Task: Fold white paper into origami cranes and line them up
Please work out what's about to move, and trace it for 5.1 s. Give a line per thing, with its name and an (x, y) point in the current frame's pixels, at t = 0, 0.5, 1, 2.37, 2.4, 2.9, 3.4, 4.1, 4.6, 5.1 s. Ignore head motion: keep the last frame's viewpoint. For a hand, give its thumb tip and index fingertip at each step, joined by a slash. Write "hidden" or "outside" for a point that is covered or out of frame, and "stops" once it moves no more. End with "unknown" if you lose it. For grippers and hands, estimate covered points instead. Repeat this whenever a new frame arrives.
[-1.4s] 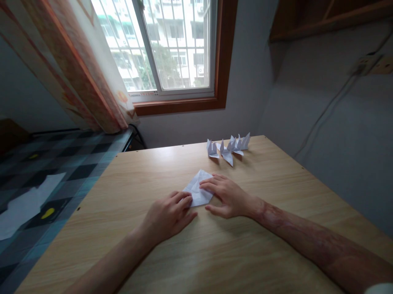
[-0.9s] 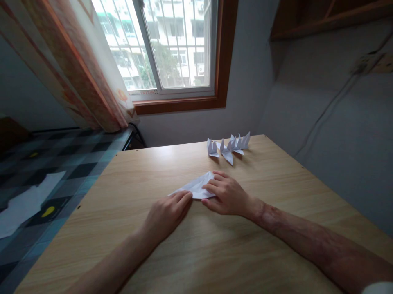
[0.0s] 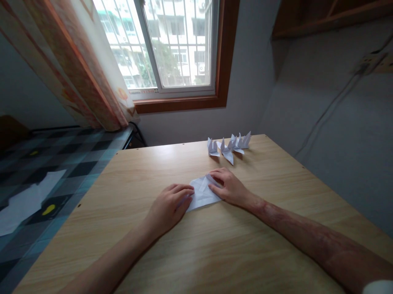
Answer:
white origami paper: (201, 193) (196, 196) (196, 196) (207, 195) (206, 195) (209, 192) (209, 180) (199, 178) (199, 179) (199, 175)
left hand: (190, 197)/(196, 196) (190, 198)/(197, 187) (192, 203)/(196, 183) (199, 207)/(203, 200) (199, 206)/(203, 199) (195, 200)/(201, 195) (200, 185)/(205, 180) (193, 180)/(194, 176) (196, 175)/(192, 176) (195, 176)/(193, 171)
right hand: (210, 185)/(207, 179) (208, 201)/(192, 190) (200, 227)/(191, 186) (239, 228)/(226, 194) (239, 227)/(226, 194) (229, 216)/(220, 189) (205, 192)/(209, 181) (205, 179)/(206, 180) (200, 177)/(202, 169) (200, 176)/(197, 179)

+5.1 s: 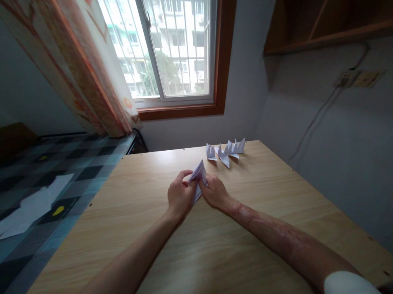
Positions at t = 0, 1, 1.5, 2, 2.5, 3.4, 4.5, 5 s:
white origami paper: (198, 177) (193, 182) (196, 183) (199, 188) (205, 187) (203, 185) (199, 196) (199, 196)
left hand: (195, 178)/(193, 174) (184, 180)/(190, 171) (189, 181)/(195, 175) (195, 179)/(194, 180) (200, 189)/(202, 190) (195, 189)/(203, 190) (193, 188)/(204, 181) (195, 192)/(204, 181)
right hand: (199, 178)/(197, 182) (203, 176)/(195, 171) (206, 174)/(198, 177) (208, 181)/(203, 183) (207, 183)/(208, 195) (211, 182)/(204, 176) (208, 201)/(197, 201) (211, 201)/(202, 204)

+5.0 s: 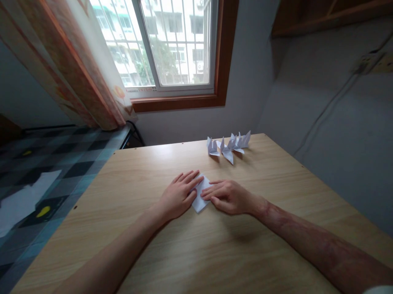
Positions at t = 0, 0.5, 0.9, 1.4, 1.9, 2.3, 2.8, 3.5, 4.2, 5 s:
white origami paper: (200, 195) (203, 194) (198, 183) (200, 183) (201, 185) (202, 185) (202, 183) (200, 185) (205, 186) (204, 187)
left hand: (195, 191)/(205, 179) (197, 191)/(204, 178) (194, 182)/(188, 179) (199, 188)/(199, 187) (197, 187)/(204, 176) (199, 190)/(206, 187) (202, 196)/(205, 189) (193, 185)/(197, 190) (201, 190)/(200, 189) (204, 194)/(204, 188)

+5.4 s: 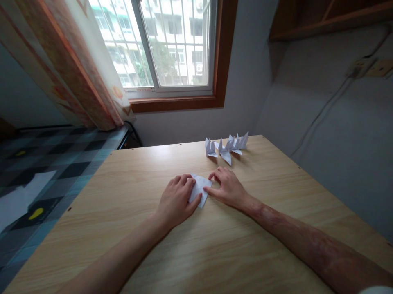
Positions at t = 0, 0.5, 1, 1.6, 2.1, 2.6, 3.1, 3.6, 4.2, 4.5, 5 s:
left hand: (200, 194)/(197, 186) (199, 193)/(198, 186) (189, 183)/(196, 177) (190, 184)/(187, 181) (190, 186)/(188, 181) (193, 186)/(199, 182) (193, 187)/(202, 179) (192, 190)/(201, 180) (191, 190)/(202, 177) (191, 191)/(200, 178) (194, 192)/(200, 176)
right hand: (206, 188)/(210, 181) (208, 188)/(207, 180) (206, 198)/(193, 195) (205, 197)/(194, 193) (205, 195)/(196, 192) (205, 196)/(197, 193) (205, 197)/(197, 195) (205, 199)/(197, 198) (204, 202)/(193, 194) (205, 203)/(193, 197) (202, 196)/(196, 175)

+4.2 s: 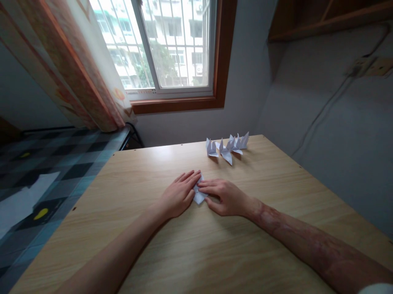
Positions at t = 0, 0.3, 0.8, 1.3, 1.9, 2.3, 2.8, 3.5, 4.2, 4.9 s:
white origami paper: (198, 191) (198, 190) (200, 186) (203, 188) (207, 188) (205, 184) (203, 182) (202, 184) (200, 181) (197, 180)
left hand: (192, 190)/(203, 177) (193, 190)/(201, 177) (195, 191)/(201, 176) (197, 191)/(199, 187) (202, 205)/(207, 198) (193, 195)/(200, 193) (192, 187)/(198, 189) (196, 193)/(199, 188) (202, 198)/(203, 183) (199, 188)/(201, 186)
right hand: (206, 201)/(195, 194) (206, 202)/(195, 196) (203, 196)/(198, 175) (209, 185)/(207, 179) (213, 180)/(212, 167) (213, 177)/(211, 167) (206, 188)/(204, 187) (202, 204)/(198, 192) (202, 206)/(194, 185) (208, 190)/(203, 185)

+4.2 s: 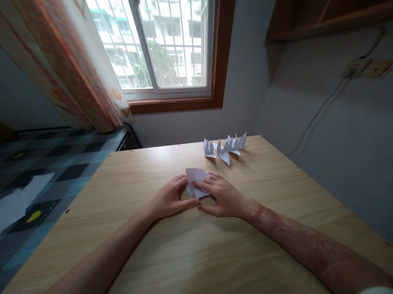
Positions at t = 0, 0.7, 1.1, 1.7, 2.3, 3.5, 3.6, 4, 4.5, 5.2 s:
white origami paper: (197, 183) (194, 182) (194, 182) (194, 185) (193, 190) (198, 185) stops
left hand: (199, 200)/(201, 185) (197, 190)/(198, 187) (194, 186)/(195, 190) (193, 184)/(195, 190) (188, 184)/(184, 168) (185, 178)/(187, 184) (185, 178)/(188, 182) (190, 185)/(189, 178) (190, 188)/(195, 185) (192, 190)/(195, 186)
right hand: (199, 208)/(191, 187) (206, 192)/(200, 186) (205, 192)/(200, 190) (203, 194)/(195, 179) (198, 210)/(193, 187) (204, 188)/(202, 176) (206, 183)/(203, 174) (204, 187)/(204, 175) (204, 191)/(201, 186) (205, 190)/(203, 177)

